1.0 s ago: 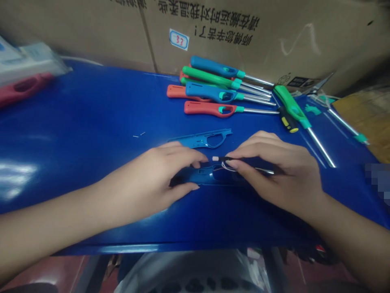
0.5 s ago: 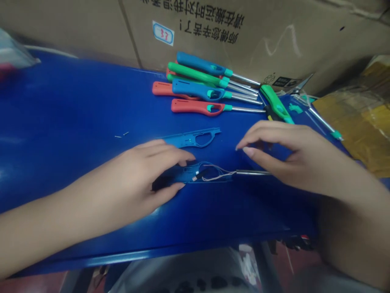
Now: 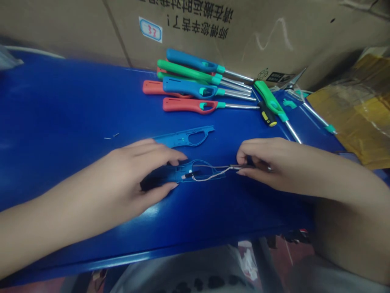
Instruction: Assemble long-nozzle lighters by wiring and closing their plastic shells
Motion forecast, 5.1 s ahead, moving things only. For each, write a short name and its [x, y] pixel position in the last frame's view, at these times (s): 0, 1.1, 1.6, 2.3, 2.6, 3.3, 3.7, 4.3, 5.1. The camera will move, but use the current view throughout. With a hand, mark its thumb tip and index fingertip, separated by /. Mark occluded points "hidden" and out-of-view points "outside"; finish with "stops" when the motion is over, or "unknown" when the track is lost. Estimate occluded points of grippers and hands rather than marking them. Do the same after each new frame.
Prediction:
metal lighter nozzle with wires and black igniter: [232, 168] [215, 162] [213, 174] [206, 172] [199, 169] [197, 171] [197, 173] [196, 169] [200, 172]
left hand: [176, 180]/[189, 163] [177, 166]/[183, 152] [178, 166]/[186, 162] [185, 171]/[194, 168] [186, 168]/[196, 164] [187, 172]/[192, 171] [189, 173]/[191, 172] [191, 174]/[193, 164] [188, 178]/[193, 175]
right hand: [242, 168]/[244, 170] [226, 164]/[221, 171] [225, 176]/[225, 177] [206, 177]/[204, 164] [200, 172]/[197, 178] [201, 179]/[196, 185] [193, 185]/[190, 181] [197, 174]/[199, 182] [202, 160]/[207, 174]

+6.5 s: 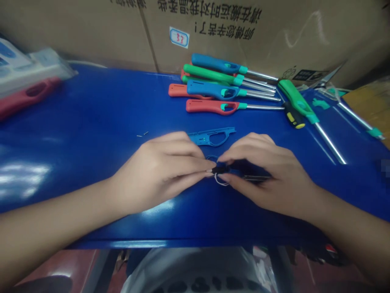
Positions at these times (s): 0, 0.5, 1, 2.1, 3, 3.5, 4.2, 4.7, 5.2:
metal lighter nozzle with wires and black igniter: [225, 173] [224, 169] [223, 171] [294, 164] [222, 170] [221, 170] [226, 171] [222, 173] [221, 173]
blue plastic lighter shell half: [206, 166] [202, 170] [202, 173] [208, 171] [204, 172] stops
left hand: [208, 174]/[218, 173] [198, 176]/[210, 161] [204, 179]/[216, 162] [204, 179]/[217, 161] [203, 177]/[216, 160] [206, 180]/[215, 171] [202, 180]/[207, 174] [202, 181]/[207, 177] [202, 180]/[207, 179]
right hand: [223, 172]/[225, 168] [225, 166]/[221, 169] [222, 167]/[222, 170] [343, 134]/[343, 138] [222, 165]/[219, 171] [223, 166]/[220, 172] [231, 174]/[227, 172] [230, 174]/[228, 177] [230, 173]/[228, 181]

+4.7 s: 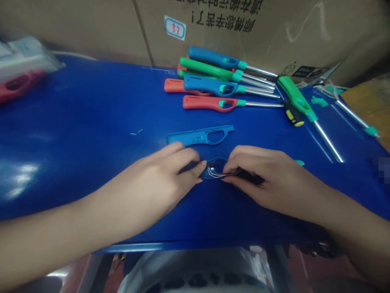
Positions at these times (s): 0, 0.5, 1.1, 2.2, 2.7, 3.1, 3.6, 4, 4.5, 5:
metal lighter nozzle with wires and black igniter: [221, 173] [219, 173] [215, 172] [219, 174] [241, 162] [234, 163] [232, 165] [236, 166] [235, 167] [232, 168]
left hand: [199, 181]/[204, 177] [199, 181]/[205, 179] [199, 181]/[203, 181] [193, 181]/[205, 177] [193, 183]/[211, 169] [189, 179]/[208, 164] [191, 174]/[208, 161] [192, 174]/[208, 163] [191, 172]/[209, 164] [191, 172]/[207, 171]
right hand: [228, 174]/[227, 177] [229, 173]/[226, 181] [219, 183]/[217, 177] [242, 193]/[233, 189] [253, 163]/[249, 166] [253, 162]/[236, 165] [257, 166]/[240, 164] [250, 166]/[248, 170] [240, 172]/[248, 171] [236, 167]/[238, 163]

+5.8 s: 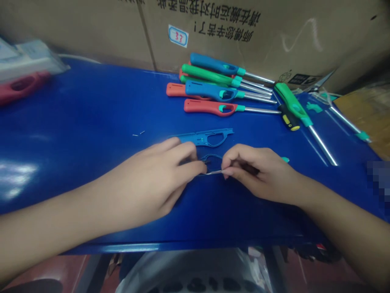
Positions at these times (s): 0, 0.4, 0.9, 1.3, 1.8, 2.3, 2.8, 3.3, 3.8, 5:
left hand: [186, 176]/[203, 176] [183, 177]/[201, 175] [183, 175]/[204, 174] [185, 173]/[209, 175] [186, 174]/[207, 174] [184, 174]/[212, 175] [185, 174]/[214, 177] [183, 176]/[215, 176] [186, 174]/[215, 175] [183, 175]/[206, 176]
right hand: [223, 170]/[225, 172] [223, 197]/[216, 169] [223, 167]/[222, 173] [224, 170]/[219, 176] [225, 167]/[219, 177] [226, 171]/[217, 178] [224, 173]/[216, 178] [227, 174]/[219, 180] [229, 175]/[221, 181] [228, 177]/[219, 182]

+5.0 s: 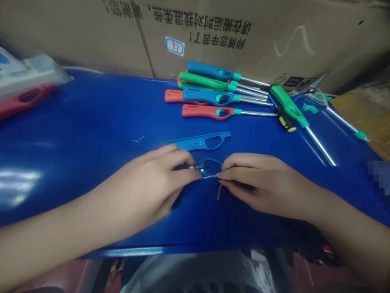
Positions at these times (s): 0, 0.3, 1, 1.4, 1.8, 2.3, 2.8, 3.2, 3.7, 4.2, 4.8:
metal lighter nozzle with wires and black igniter: [217, 176] [216, 174] [213, 174] [214, 172] [218, 175] [217, 176] [220, 174] [221, 175] [225, 175] [222, 178] [218, 178]
right hand: [226, 180]/[217, 184] [226, 184]/[217, 181] [225, 174]/[223, 181] [222, 167]/[210, 163] [220, 168]/[218, 172] [228, 177]/[220, 178] [226, 169]/[214, 167] [224, 166]/[216, 173] [220, 166]/[219, 164] [221, 166]/[217, 174] [221, 175]/[220, 181]

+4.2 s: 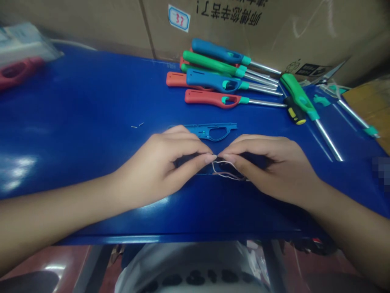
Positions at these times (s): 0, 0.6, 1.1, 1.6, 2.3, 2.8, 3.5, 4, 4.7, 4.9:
left hand: [214, 160]/[214, 165] [213, 163]/[212, 168] [215, 162]/[220, 162] [214, 167]/[217, 168] [214, 173]/[218, 172] [217, 171]/[222, 178] [205, 175]/[215, 156] [207, 177]/[218, 159] stops
right hand: [226, 156]/[221, 164] [226, 165]/[225, 171] [223, 164]/[226, 165] [224, 163]/[230, 168] [223, 166]/[229, 178] [224, 169]/[233, 181] [227, 163]/[226, 167] [230, 161]/[231, 168] [232, 161]/[233, 170] [234, 160]/[233, 170]

